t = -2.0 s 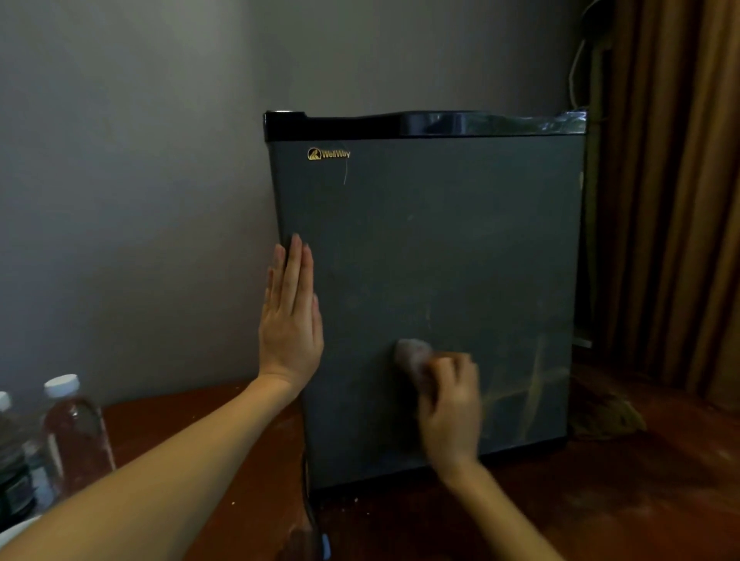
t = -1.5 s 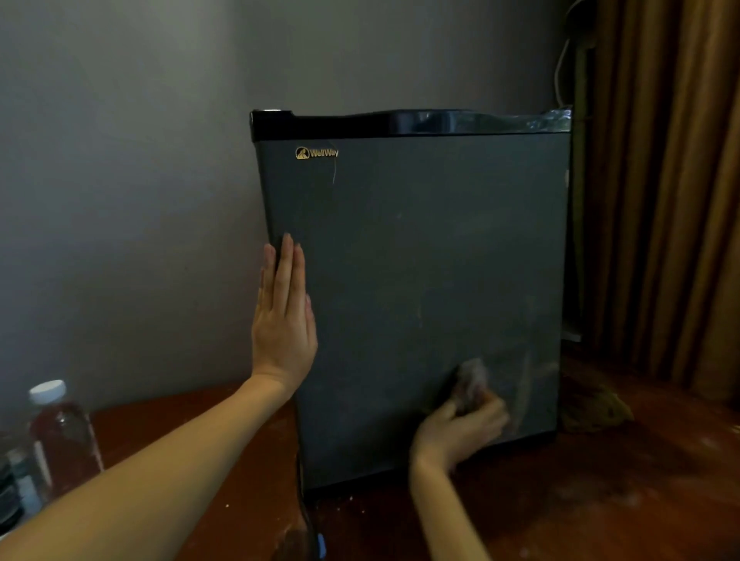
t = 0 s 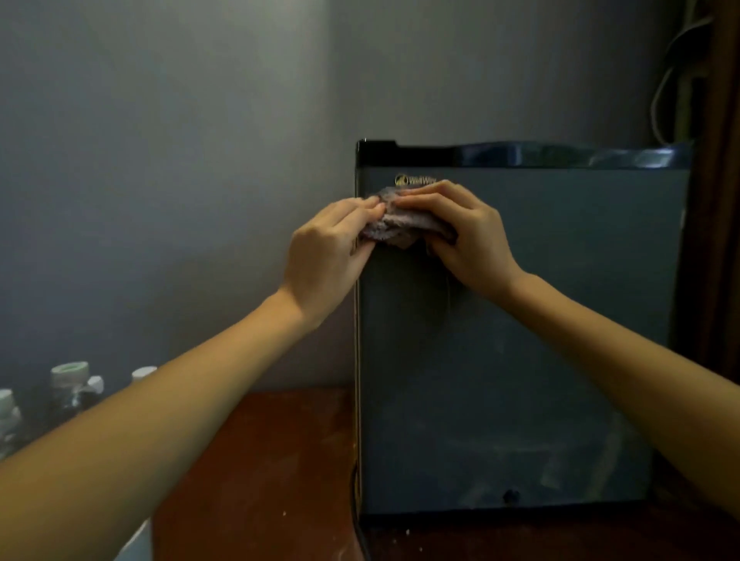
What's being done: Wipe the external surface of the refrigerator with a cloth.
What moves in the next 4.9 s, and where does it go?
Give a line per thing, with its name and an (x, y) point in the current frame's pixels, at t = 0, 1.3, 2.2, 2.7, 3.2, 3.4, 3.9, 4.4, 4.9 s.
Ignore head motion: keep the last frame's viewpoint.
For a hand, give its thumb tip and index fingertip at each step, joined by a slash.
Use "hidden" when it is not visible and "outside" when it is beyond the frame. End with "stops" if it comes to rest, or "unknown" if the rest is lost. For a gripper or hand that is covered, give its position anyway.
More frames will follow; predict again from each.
gray cleaning cloth: (402, 220) (396, 308) (397, 365) (400, 511) (553, 157) (480, 175) (602, 208) (462, 281) (589, 309)
left hand: (368, 235)/(376, 206) (374, 314)/(371, 298) (377, 383)/(376, 366) (388, 538)/(388, 517) (405, 224)/(396, 168) (395, 238)/(386, 185) (408, 252)/(380, 195) (413, 264)/(383, 212) (409, 338)/(375, 278)
right hand: (422, 227)/(402, 196) (419, 306)/(406, 263) (414, 382)/(401, 361) (411, 516)/(409, 511) (538, 177)/(582, 140) (467, 219)/(480, 171) (608, 242)/(617, 205) (464, 317)/(459, 285) (605, 333)/(595, 306)

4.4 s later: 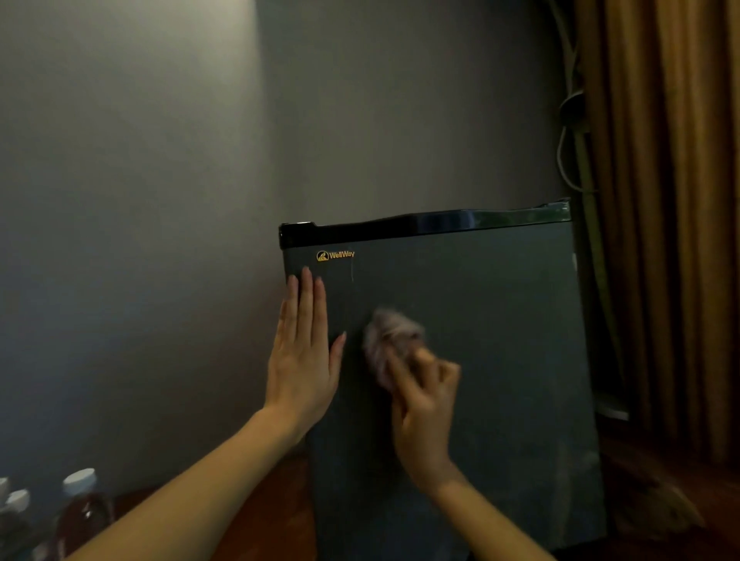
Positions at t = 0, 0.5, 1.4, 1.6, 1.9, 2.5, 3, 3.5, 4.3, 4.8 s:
gray cleaning cloth: (392, 341) (513, 352) (430, 439) (537, 381) (545, 266) (556, 427) (519, 512) (312, 388) (290, 363) (297, 501)
left hand: (344, 330)/(311, 285) (348, 404)/(310, 348) (338, 411)/(314, 357) (339, 409)/(314, 357) (339, 412)/(313, 358) (339, 414)/(312, 360) (323, 478)/(320, 397) (274, 539)/(260, 453) (269, 543)/(242, 456) (257, 534)/(233, 450)
right hand: (397, 375)/(390, 345) (530, 373)/(517, 348) (454, 454)/(439, 416) (559, 396)/(540, 382) (572, 302)/(564, 249) (577, 444)/(560, 427) (533, 514)/(504, 496) (348, 407)/(315, 377) (312, 381)/(285, 355) (321, 521)/(291, 507)

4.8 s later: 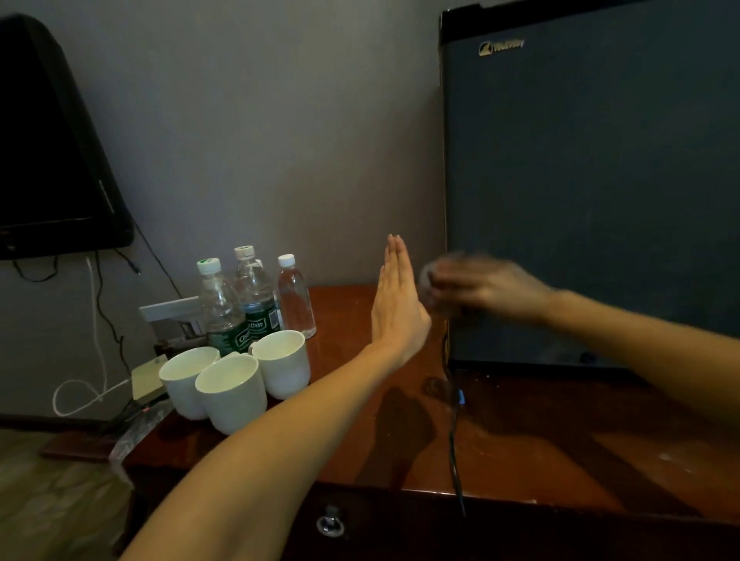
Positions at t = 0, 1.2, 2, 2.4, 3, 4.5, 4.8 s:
gray cleaning cloth: (439, 285) (529, 363) (521, 359) (476, 341) (498, 336) (578, 297) (601, 306)
left hand: (410, 298)/(394, 238) (438, 349)/(450, 299) (438, 357)/(454, 308) (431, 369)/(449, 320) (450, 370)/(469, 315) (483, 358)/(514, 306) (517, 352)/(548, 299)
right hand: (459, 299)/(434, 289) (550, 364)/(522, 362) (538, 364)/(512, 358) (497, 355)/(479, 345) (518, 349)/(500, 346) (611, 301)/(575, 296) (628, 309)/(596, 303)

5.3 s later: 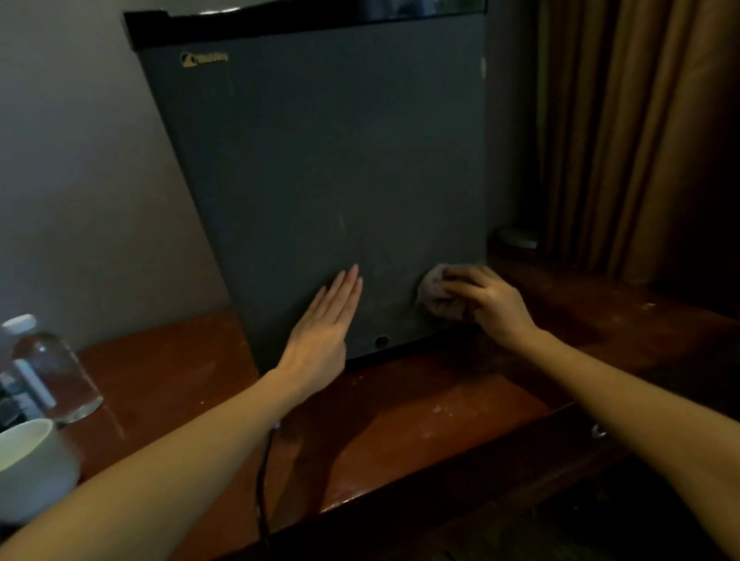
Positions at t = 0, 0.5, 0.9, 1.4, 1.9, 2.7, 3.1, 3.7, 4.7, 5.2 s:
gray cleaning cloth: (441, 293) (486, 301) (400, 321) (486, 292) (337, 298) (367, 268) (294, 266) (441, 221) (189, 123) (178, 47)
left hand: (338, 332)/(353, 274) (333, 314)/(345, 260) (305, 332)/(324, 275) (305, 325)/(323, 274) (241, 346)/(267, 280) (222, 330)/(244, 270) (162, 359)/(200, 286) (226, 336)/(243, 267) (210, 168)/(197, 128) (184, 151)/(98, 69)
right hand: (474, 298)/(442, 283) (467, 330)/(481, 310) (383, 351)/(409, 328) (469, 311)/(492, 295) (321, 332)/(361, 294) (348, 299)/(387, 271) (298, 294)/(324, 253) (426, 249)/(457, 214) (159, 98)/(140, 44) (198, 74)/(179, 48)

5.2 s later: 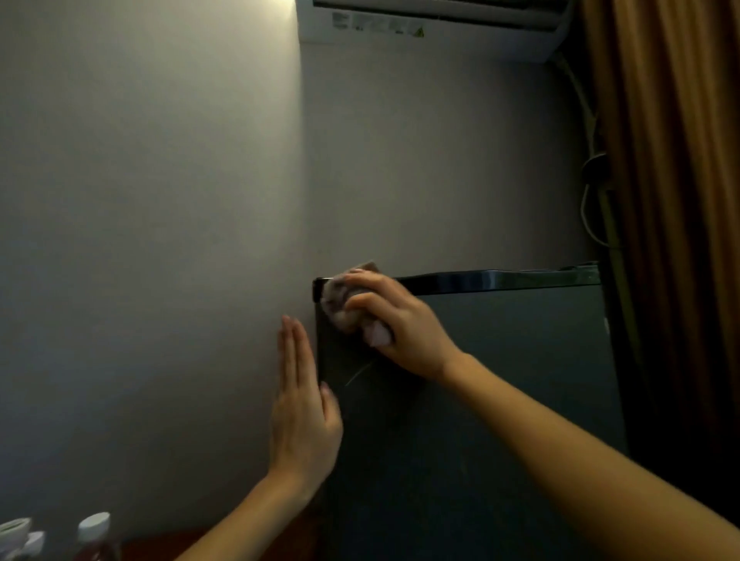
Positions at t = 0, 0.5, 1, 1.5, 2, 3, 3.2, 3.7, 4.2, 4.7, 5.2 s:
gray cleaning cloth: (350, 304) (580, 286) (380, 379) (329, 339) outside outside outside (437, 415) (466, 556) (494, 488) (530, 436)
left hand: (327, 380)/(293, 323) (362, 348)/(337, 302) (336, 428)/(344, 367) (270, 507)/(282, 420) outside/(290, 478) (333, 546)/(336, 456) (347, 530)/(354, 445) (373, 504)/(364, 438) (396, 525)/(376, 458) (415, 517)/(377, 456) (415, 517)/(378, 457)
right hand: (360, 324)/(350, 304) (575, 304)/(576, 286) (371, 409)/(357, 386) (346, 359)/(326, 350) outside outside outside (466, 438)/(442, 430) outside (520, 516)/(495, 501) (555, 461)/(527, 442)

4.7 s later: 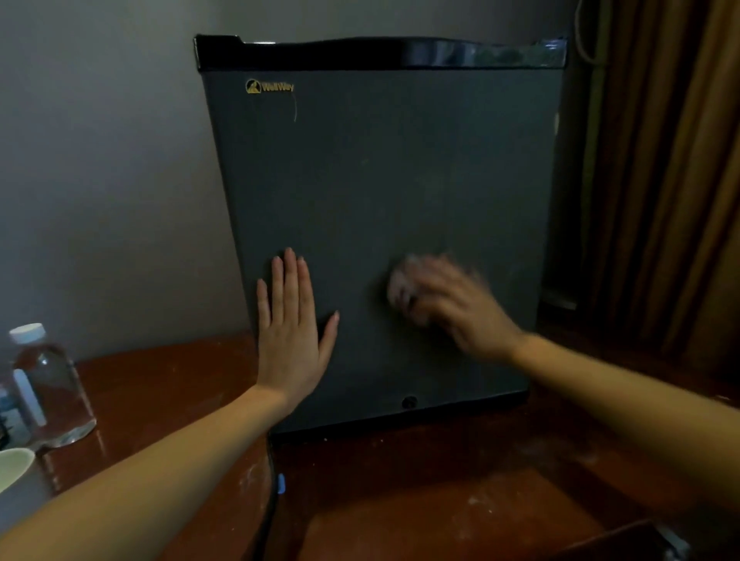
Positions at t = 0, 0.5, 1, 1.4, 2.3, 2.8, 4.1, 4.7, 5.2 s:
gray cleaning cloth: (413, 286) (451, 237) (494, 299) (510, 326) (347, 92) (334, 198) (464, 257) (309, 301) (386, 409)
left hand: (336, 309)/(298, 259) (337, 309)/(299, 259) (335, 312)/(299, 262) (330, 315)/(303, 267) (278, 274)/(247, 223) (257, 259)/(221, 206) (281, 319)/(259, 251) (249, 323)/(248, 254) (264, 438)/(311, 370)
right hand: (433, 307)/(412, 295) (470, 258)/(448, 244) (505, 318)/(492, 308) (535, 337)/(512, 322) (341, 123)/(375, 60) (352, 203)/(334, 159) (470, 262)/(469, 222) (302, 324)/(317, 273) (398, 431)/(343, 423)

